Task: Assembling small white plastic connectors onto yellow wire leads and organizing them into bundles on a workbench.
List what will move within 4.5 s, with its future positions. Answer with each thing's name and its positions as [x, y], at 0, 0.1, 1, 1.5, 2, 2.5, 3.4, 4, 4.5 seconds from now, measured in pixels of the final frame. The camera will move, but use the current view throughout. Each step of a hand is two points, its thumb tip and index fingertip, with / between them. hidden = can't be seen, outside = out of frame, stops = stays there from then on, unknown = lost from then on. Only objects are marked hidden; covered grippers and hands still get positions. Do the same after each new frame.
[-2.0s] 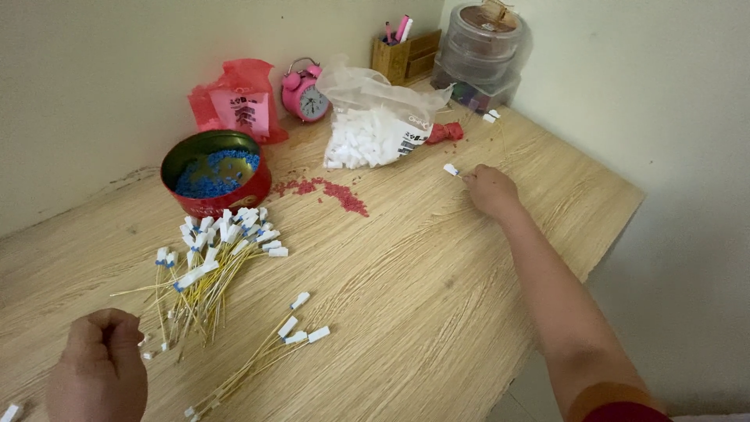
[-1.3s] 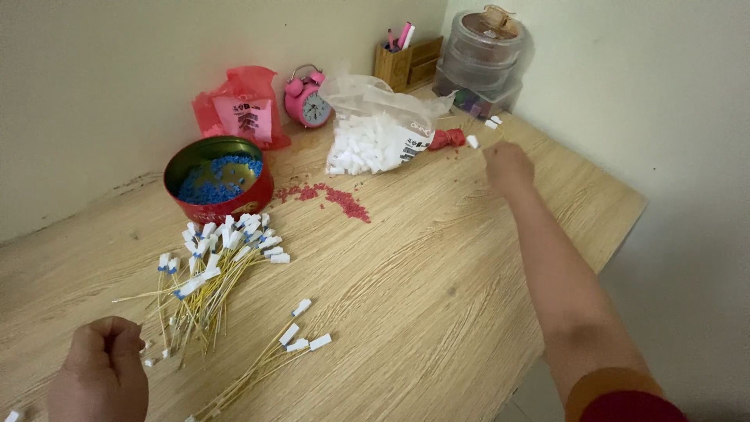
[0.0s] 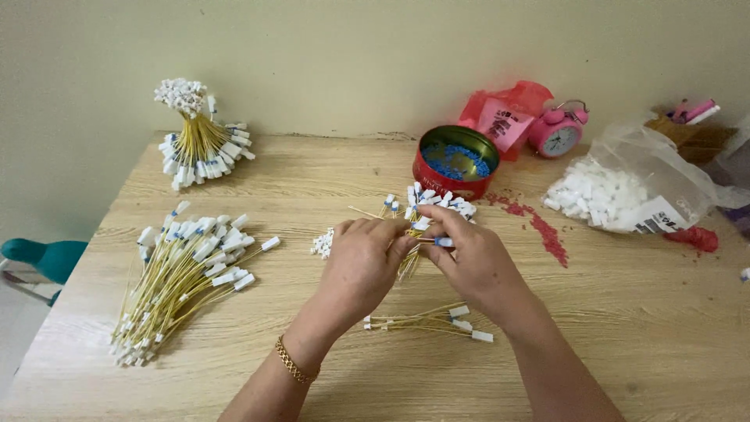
left hand: [412, 239]/[404, 221] [413, 241]/[413, 235] [408, 241]/[408, 244] [403, 237]/[413, 232] [401, 232]/[402, 239] [309, 238]/[303, 233] [373, 235]/[379, 222] [388, 243]/[395, 238] [387, 244]/[396, 239]
right hand: [422, 247]/[421, 209] [417, 252]/[418, 207] [419, 243]/[420, 233] [425, 233]/[425, 231] [416, 239]/[418, 237] [419, 242]/[422, 244] [412, 252]/[414, 259] stops

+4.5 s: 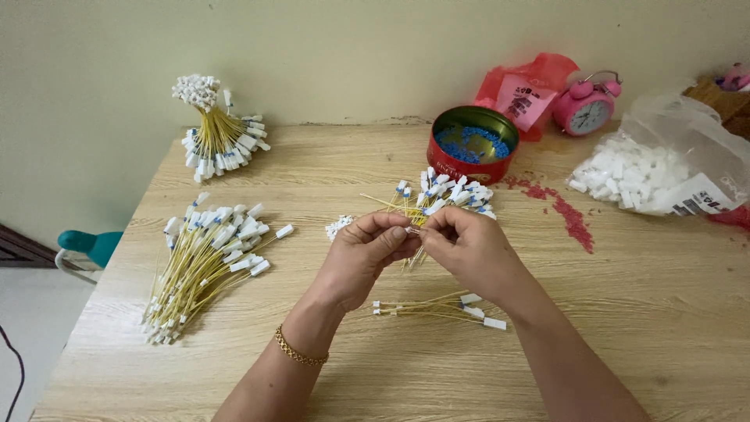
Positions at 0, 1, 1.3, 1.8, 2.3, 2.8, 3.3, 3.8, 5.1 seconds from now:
yellow wire lead with white and blue connector: [421, 232] [418, 233] [415, 241] [432, 321] [431, 336] stops
yellow wire lead with white and blue connector: hidden hidden hidden hidden [390, 222] [390, 202] [410, 223] [379, 223] [411, 227]
left hand: [397, 228]/[406, 223] [407, 234]/[414, 230] [398, 241]/[406, 237] [379, 305]/[381, 303] [373, 253]/[373, 248] [381, 212]/[371, 189] [394, 227]/[394, 225] [381, 218]/[384, 219] [396, 223]/[401, 225]
right hand: [425, 234]/[428, 240] [421, 233]/[424, 241] [416, 245]/[417, 250] [439, 242]/[439, 242] [395, 208]/[402, 207] [399, 204]/[408, 200] [449, 227]/[438, 217] [466, 210]/[466, 194] [417, 228]/[415, 231]

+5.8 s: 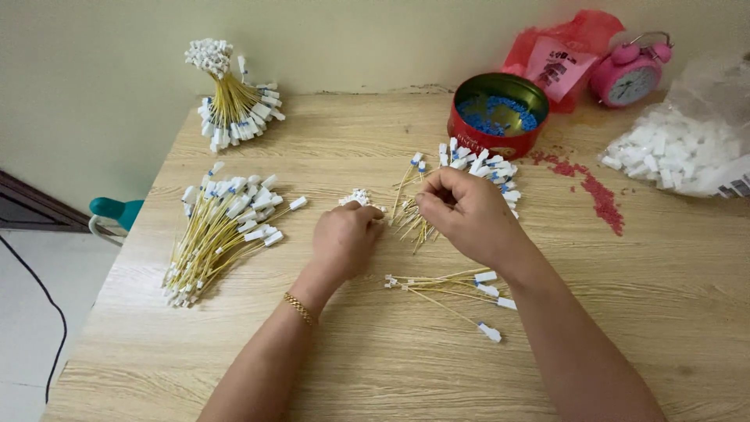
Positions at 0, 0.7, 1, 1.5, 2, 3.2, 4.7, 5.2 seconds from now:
yellow wire lead with white and blue connector: [420, 197] [422, 205] [421, 207] [422, 210] [420, 212] [423, 214] [425, 220] [428, 221]
small white plastic connector: hidden [409, 206] [407, 207] [411, 209] [413, 211] [418, 213] [419, 220] [423, 221]
left hand: [382, 222]/[381, 216] [396, 206]/[402, 201] [395, 206]/[405, 199] [398, 209]/[409, 203] [399, 209]/[409, 205] [406, 212]/[416, 207] [412, 220]/[414, 209] [416, 220]/[415, 211]
right hand: [419, 199]/[425, 206] [421, 210]/[427, 214] [425, 209]/[430, 215] [423, 215]/[432, 217] [422, 216]/[431, 219] [424, 214]/[429, 221] [428, 220]/[430, 228] [431, 221]/[435, 230]

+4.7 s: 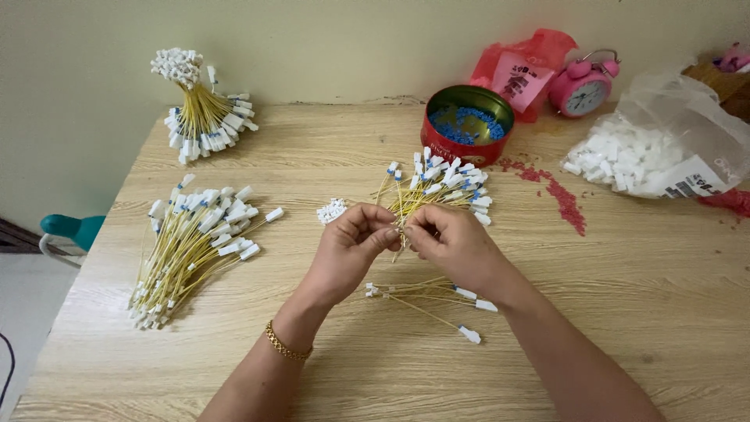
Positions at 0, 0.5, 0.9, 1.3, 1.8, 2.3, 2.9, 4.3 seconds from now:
yellow wire lead with white and blue connector: [404, 230] [407, 231] [419, 233] [420, 234] [420, 234] [416, 235] [423, 237] hidden
left hand: [391, 231]/[393, 219] [395, 230]/[394, 221] [400, 228]/[401, 215] [400, 229]/[401, 217] [403, 231]/[405, 219] [403, 231]/[403, 220] [408, 237]/[408, 228] [412, 197]/[418, 197]
right hand: [407, 230]/[410, 238] [410, 231]/[414, 240] [427, 227]/[425, 237] [427, 230]/[428, 237] [423, 233]/[429, 240] [419, 233]/[417, 240] [419, 243]/[419, 247] [414, 219]/[425, 187]

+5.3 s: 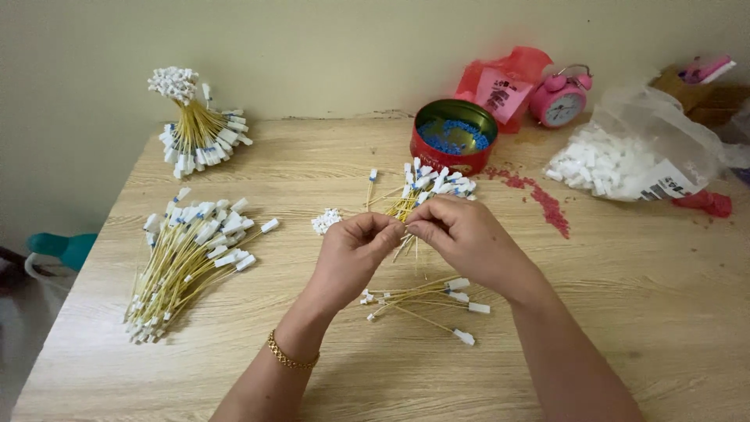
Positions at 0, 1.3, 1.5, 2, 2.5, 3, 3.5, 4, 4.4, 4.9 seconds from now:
left hand: [400, 230]/[402, 233] [388, 222]/[396, 221] [390, 221]/[397, 222] [360, 202]/[373, 205] [331, 239]/[319, 237] [327, 238]/[325, 233] [379, 224]/[388, 220] [383, 230]/[393, 224] stops

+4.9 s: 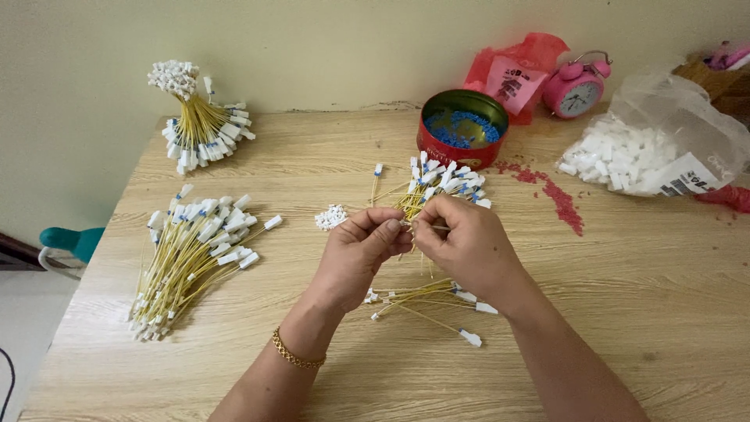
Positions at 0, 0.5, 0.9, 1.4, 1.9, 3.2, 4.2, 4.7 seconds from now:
yellow wire lead with white and blue connector: [415, 224] [413, 223] [414, 221] [405, 219] [404, 260] hidden hidden hidden
yellow wire lead with white and blue connector: [374, 191] [374, 191] [374, 191] [374, 191] [381, 193] [351, 216] [369, 250] [419, 280]
left hand: [392, 224]/[401, 217] [393, 223]/[400, 218] [397, 222]/[404, 217] [388, 218]/[396, 214] [386, 185]/[361, 190] [366, 167]/[374, 179] [401, 201]/[404, 211] [434, 267]/[431, 267]
right hand: [418, 226]/[426, 230] [417, 225]/[424, 231] [415, 223]/[424, 231] [407, 218]/[411, 224] [394, 270]/[397, 269] [394, 260]/[398, 264] [447, 214]/[450, 210] [429, 199]/[425, 190]

